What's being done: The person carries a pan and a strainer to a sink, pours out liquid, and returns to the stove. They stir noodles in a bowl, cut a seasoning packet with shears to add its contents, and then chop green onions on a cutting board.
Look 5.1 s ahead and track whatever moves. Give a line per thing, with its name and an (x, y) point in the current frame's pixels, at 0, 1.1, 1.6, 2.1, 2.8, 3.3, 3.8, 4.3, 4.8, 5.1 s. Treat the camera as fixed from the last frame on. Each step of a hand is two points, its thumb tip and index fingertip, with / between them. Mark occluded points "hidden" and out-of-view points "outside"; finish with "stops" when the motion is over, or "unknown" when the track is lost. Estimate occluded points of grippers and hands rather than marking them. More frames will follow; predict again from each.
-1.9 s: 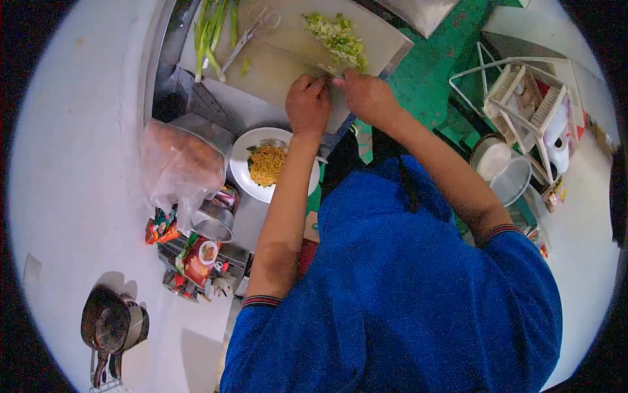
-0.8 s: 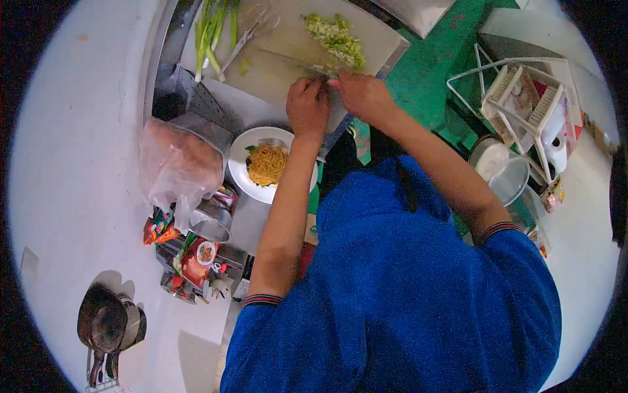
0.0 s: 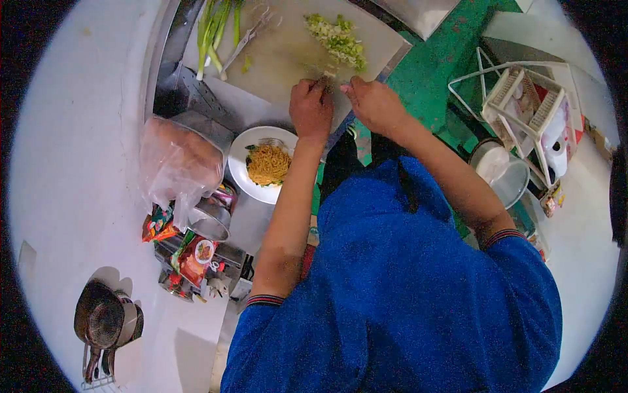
kitchen knife with pink handle: (324, 76) (311, 73) (317, 71) (312, 78) (312, 74) (318, 78) (309, 75) stops
right hand: (342, 88)/(358, 89) (341, 89)/(349, 89) (343, 85)/(356, 86) (337, 89)/(349, 88) (337, 89)/(350, 88) (338, 92)/(352, 90) (336, 91)/(345, 86) (334, 88)/(343, 84) (340, 94)/(346, 93) (339, 92)/(349, 90)

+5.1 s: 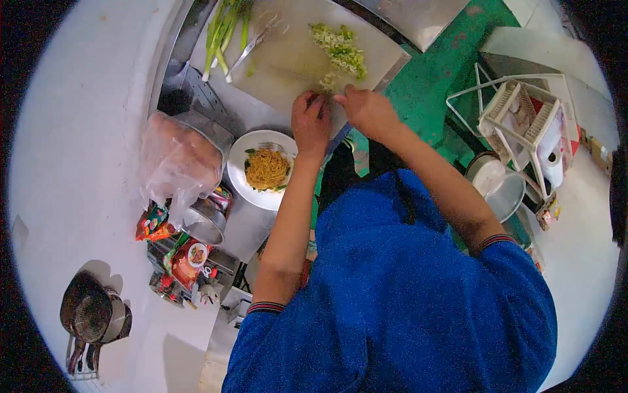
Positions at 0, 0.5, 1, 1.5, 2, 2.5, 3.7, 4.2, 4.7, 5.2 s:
kitchen knife with pink handle: (314, 84) (331, 78) (326, 84) (325, 81) (313, 81) (320, 85) (313, 85) (321, 90) (321, 90) (315, 88)
right hand: (339, 98)/(349, 98) (353, 94)/(366, 96) (350, 98)/(363, 100) (344, 96)/(359, 97) (339, 96)/(350, 96) (342, 101)/(357, 101) (339, 100)/(351, 98) (343, 103)/(358, 105) (342, 106)/(358, 106) (337, 103)/(352, 103)

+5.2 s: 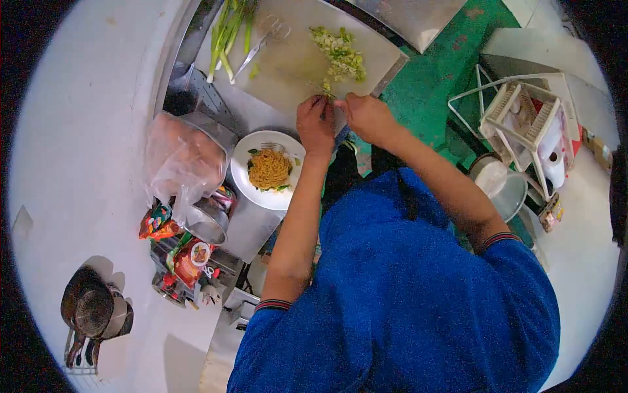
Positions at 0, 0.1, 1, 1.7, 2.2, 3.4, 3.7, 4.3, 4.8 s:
kitchen knife with pink handle: (316, 89) (316, 89) (318, 92) (311, 88) (311, 92) (318, 96) (315, 95) (327, 80) (336, 89)
left hand: (329, 104)/(325, 96) (329, 104)/(324, 96) (327, 107)/(324, 101) (327, 112)/(324, 101) (326, 111)/(324, 101) (326, 115)/(323, 105) (326, 117)/(323, 105) (325, 115)/(325, 103) (335, 110)/(335, 96)
right hand: (337, 103)/(351, 104) (338, 103)/(352, 105) (340, 105)/(353, 106) (331, 105)/(345, 102) (332, 111)/(342, 106) (343, 117)/(347, 114) (339, 114)/(343, 111) (350, 95)/(362, 98) (357, 105)/(371, 108)

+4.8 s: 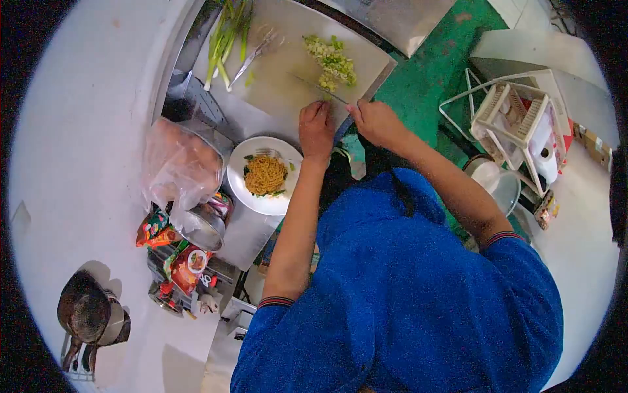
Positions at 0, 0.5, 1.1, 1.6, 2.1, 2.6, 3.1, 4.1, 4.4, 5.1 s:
right hand: (349, 108)/(362, 111) (349, 111)/(363, 113) (344, 110)/(357, 109) (344, 110)/(357, 111) (342, 112)/(355, 110) (337, 109)/(351, 110) (336, 111)/(349, 109) (344, 114)/(357, 114) (344, 114)/(358, 115) (341, 114)/(351, 112)

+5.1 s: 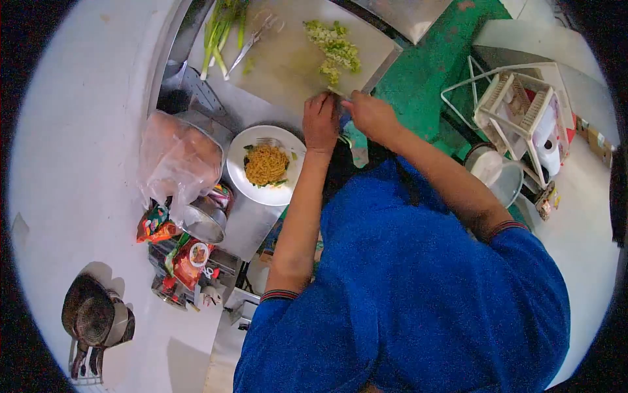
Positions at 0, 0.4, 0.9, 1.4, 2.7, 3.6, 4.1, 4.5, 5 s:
kitchen knife with pink handle: (327, 87) (325, 87) (315, 83) (327, 90) (316, 83) (327, 92) (324, 91) (327, 94) (312, 87)
left hand: (336, 106)/(333, 93) (336, 108)/(333, 94) (335, 109)/(333, 96) (334, 115)/(332, 96) (337, 118)/(332, 99) stops
right hand: (344, 101)/(355, 100) (344, 103)/(356, 100) (339, 98)/(346, 94) (347, 104)/(360, 106) (340, 99)/(350, 98) (345, 107)/(357, 106) (342, 109)/(356, 105) (344, 110)/(356, 110) (331, 99)/(345, 94)

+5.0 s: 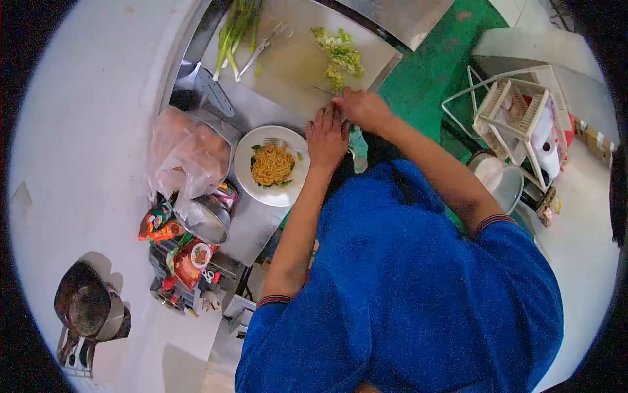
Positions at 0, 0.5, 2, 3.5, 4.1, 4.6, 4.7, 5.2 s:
kitchen knife with pink handle: (319, 88) (331, 79) (338, 79) (324, 82) (323, 82) (323, 83) (328, 87) (326, 89)
left hand: (345, 122)/(336, 104) (335, 109)/(334, 99) (335, 96)/(332, 89) (327, 92)/(325, 90) (331, 94)/(329, 92) stops
right hand: (337, 100)/(349, 96) (351, 91)/(365, 93) (360, 96)/(370, 100) (344, 95)/(354, 97) (347, 100)/(353, 100) (345, 101)/(354, 98) (346, 104)/(360, 103) (344, 103)/(357, 103)

